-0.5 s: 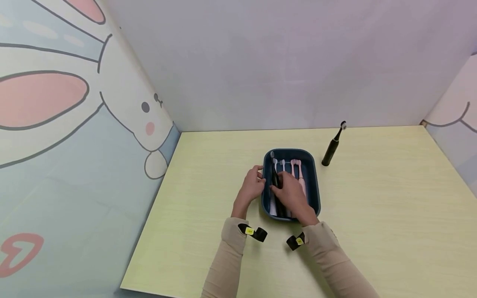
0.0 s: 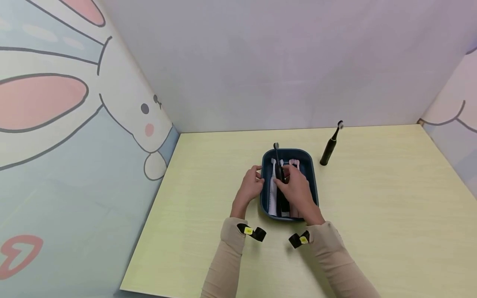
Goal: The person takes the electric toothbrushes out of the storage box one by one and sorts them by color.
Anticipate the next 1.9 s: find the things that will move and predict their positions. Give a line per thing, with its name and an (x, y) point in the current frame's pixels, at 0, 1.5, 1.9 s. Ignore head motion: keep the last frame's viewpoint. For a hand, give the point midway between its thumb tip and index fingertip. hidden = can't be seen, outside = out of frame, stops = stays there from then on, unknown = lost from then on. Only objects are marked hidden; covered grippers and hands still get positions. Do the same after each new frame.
black electric toothbrush: (281, 179) (304, 160) (311, 155)
right hand: (279, 175) (305, 157) (312, 154)

